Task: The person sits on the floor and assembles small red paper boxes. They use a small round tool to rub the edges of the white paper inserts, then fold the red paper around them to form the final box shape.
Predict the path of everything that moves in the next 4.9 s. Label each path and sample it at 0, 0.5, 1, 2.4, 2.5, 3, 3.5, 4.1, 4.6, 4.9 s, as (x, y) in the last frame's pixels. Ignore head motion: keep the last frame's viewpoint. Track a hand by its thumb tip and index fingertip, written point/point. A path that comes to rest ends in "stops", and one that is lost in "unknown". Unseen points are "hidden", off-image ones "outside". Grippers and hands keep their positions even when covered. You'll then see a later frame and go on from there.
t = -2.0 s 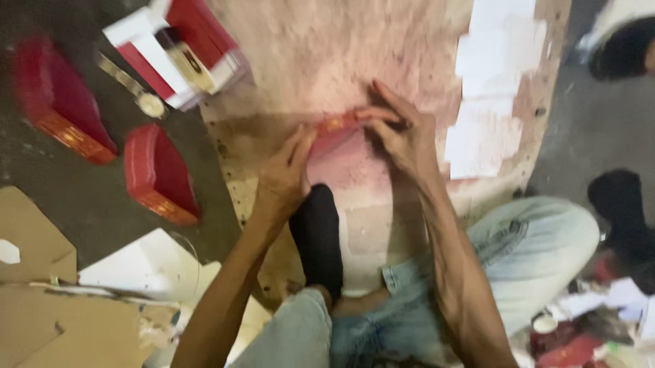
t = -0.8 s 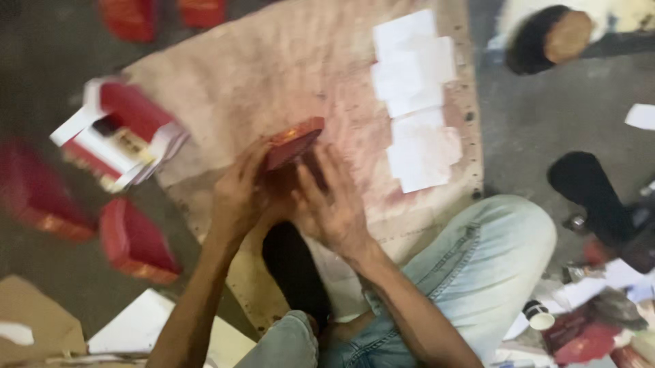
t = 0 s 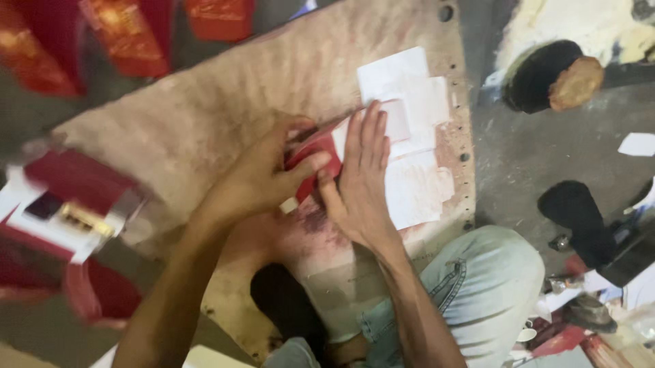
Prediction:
stack of red paper box blanks with white ends: (333, 151) (340, 114) (345, 112) (334, 125) (334, 126) (337, 124) (344, 116) (337, 115) (339, 121) (333, 125)
round black rubbing tool with wooden handle: (553, 78) (553, 78) (557, 71) (359, 138) (379, 103) (437, 85) (366, 147) (435, 111) (401, 82) (390, 136)
left hand: (332, 157)/(317, 120) (330, 166)/(334, 137) (327, 162)/(328, 135) (329, 162)/(294, 104) (332, 158)/(297, 106) (334, 157)/(304, 100) (331, 156)/(342, 125) (327, 156)/(352, 136) (336, 160)/(314, 107) (335, 161)/(282, 101)
right hand: (319, 168)/(361, 109) (318, 133)/(398, 51) (557, 60)/outside (343, 133)/(371, 101) (354, 120)/(385, 85) (414, 124)/(407, 94) (342, 149)/(357, 111) (414, 113)/(444, 78) (358, 78)/(390, 28) (351, 131)/(390, 97)

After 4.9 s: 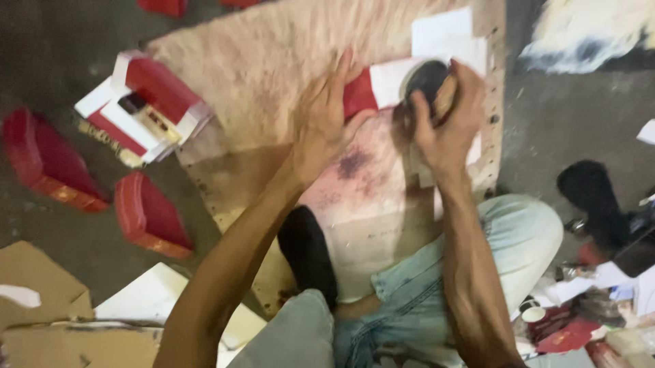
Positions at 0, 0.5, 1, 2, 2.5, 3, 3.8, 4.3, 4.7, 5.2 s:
stack of red paper box blanks with white ends: (377, 87) (387, 79) (371, 106) (606, 53) outside (78, 13) stops
small batch of red paper box blanks with white ends: hidden hidden (434, 74) (410, 79) (24, 29) (37, 72) (37, 72) (37, 72) (37, 72) hidden
round black rubbing tool with wooden handle: (432, 92) (591, 37) (586, 36) stops
stack of white and red paper box blanks: hidden hidden hidden hidden hidden hidden (335, 167) (325, 183) (322, 186) (337, 188)
left hand: (377, 114)/(346, 42) (365, 102)/(366, 87) (371, 121)/(354, 63) (379, 88)/(379, 70) (54, 7)/outside (85, 71)/(15, 57) (304, 176)/(305, 152) (327, 191)/(318, 165) (322, 180)/(310, 165) (341, 194)/(342, 188)
right hand: (402, 76)/(445, 39) (579, 29)/outside (387, 110)/(394, 79) (598, 83)/(609, 70) outside unknown

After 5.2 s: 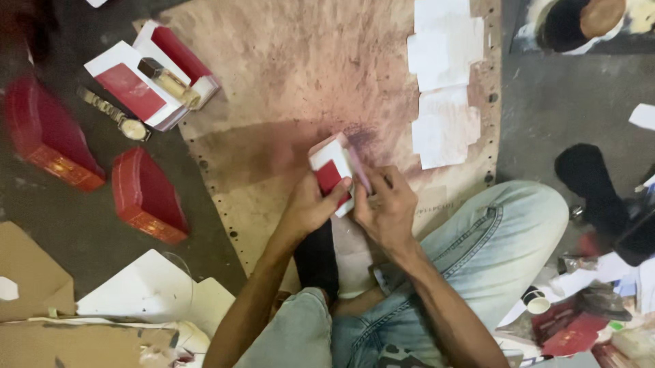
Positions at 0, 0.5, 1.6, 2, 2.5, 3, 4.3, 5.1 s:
round black rubbing tool with wooden handle: (578, 21) (578, 21) hidden hidden hidden (593, 15) (421, 146) (450, 119)
stack of white and red paper box blanks: (339, 174) (352, 174) (393, 154) (393, 150) (384, 134) (388, 141) (382, 140) (379, 139)
left hand: (342, 180)/(343, 176) (348, 187)/(344, 171) (377, 168)/(372, 152) (378, 170)/(361, 146) (360, 186)/(386, 162) (368, 184)/(383, 160) (379, 170)/(369, 113) (365, 172)/(398, 150)
right hand: (363, 179)/(362, 171) (370, 176)/(372, 176) (388, 164)/(439, 148) (388, 162)/(410, 151) (388, 147)/(422, 118) outside (408, 157)/(438, 127) (436, 134)/(453, 108)

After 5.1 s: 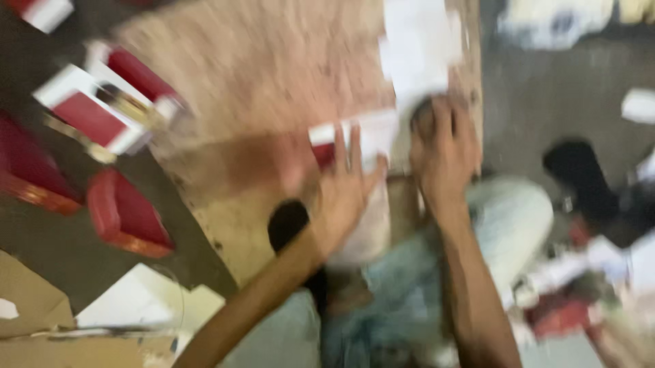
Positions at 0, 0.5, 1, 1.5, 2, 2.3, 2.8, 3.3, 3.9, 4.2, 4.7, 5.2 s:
round black rubbing tool with wooden handle: (432, 120) (452, 162) (378, 126) (407, 155) (446, 144) (440, 155) (410, 136) (414, 168) (533, 46) stops
stack of white and red paper box blanks: (360, 143) (372, 144) (353, 152) (366, 143) (366, 145) (361, 146) (362, 145) (368, 145) (370, 145) (369, 144) (372, 146) (372, 153)
left hand: (348, 178)/(381, 154) (365, 177)/(356, 126) (345, 176)/(344, 123) (357, 185)/(359, 142) (340, 182)/(377, 158) (344, 178)/(377, 154) (346, 175)/(376, 148) (364, 173)/(348, 121) (360, 180)/(349, 125) (345, 174)/(348, 128) (355, 154)/(369, 122) (348, 159)/(365, 125)
right hand: (418, 136)/(433, 110) (427, 160)/(448, 137) (373, 155)/(391, 126) (395, 157)/(409, 132) (425, 147)/(431, 121) (431, 147)/(470, 133) (416, 136)/(457, 119) (387, 168)/(423, 148) (428, 105)/(444, 80) (365, 164)/(365, 140) (410, 176)/(407, 132) (377, 203)/(415, 173)

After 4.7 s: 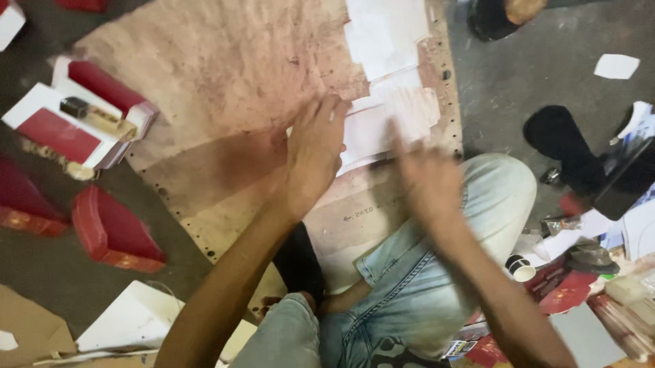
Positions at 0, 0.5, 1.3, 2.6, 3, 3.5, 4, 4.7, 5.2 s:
stack of white and red paper box blanks: (353, 135) (354, 143) (297, 192) (272, 176) (292, 190) (273, 177) (294, 193) (303, 200) (299, 197)
left hand: (337, 145)/(347, 111) (331, 151)/(344, 114) (280, 225)/(277, 200) (260, 189)/(248, 175) (280, 203)/(266, 188) (276, 207)/(261, 185) (272, 199)/(260, 186) (281, 206)/(263, 186) (283, 205)/(270, 193)
right hand: (395, 162)/(385, 118) (365, 193)/(400, 158) (309, 200)/(319, 198) (317, 194)/(315, 181) (326, 189)/(321, 177) (324, 193)/(317, 184) (324, 193)/(322, 182) (334, 200)/(332, 181) (324, 193)/(317, 179)

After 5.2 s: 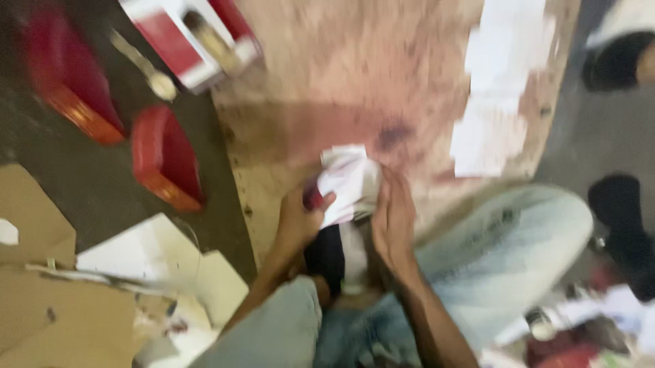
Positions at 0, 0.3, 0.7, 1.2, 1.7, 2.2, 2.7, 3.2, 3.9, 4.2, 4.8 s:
stack of white and red paper box blanks: (343, 187) (320, 158) (341, 188) (336, 179) (321, 164) (315, 160) (316, 164) (318, 169) (313, 158) (330, 179) (326, 170)
left hand: (322, 191)/(310, 174) (315, 183)/(305, 167) (320, 189)/(310, 178) (317, 186)/(305, 165) (319, 187)/(307, 164) (317, 184)/(305, 162) (319, 189)/(308, 175) (296, 175)/(288, 153) (310, 187)/(302, 174) (316, 188)/(302, 188) (322, 195)/(312, 173)
right hand: (374, 190)/(368, 175) (369, 190)/(369, 176) (373, 191)/(366, 178) (374, 190)/(370, 175) (369, 193)/(369, 181) (362, 194)/(362, 179) (363, 194)/(362, 180) (393, 235)/(392, 210) (362, 197)/(363, 186) (367, 193)/(365, 182) (365, 189)/(362, 172)

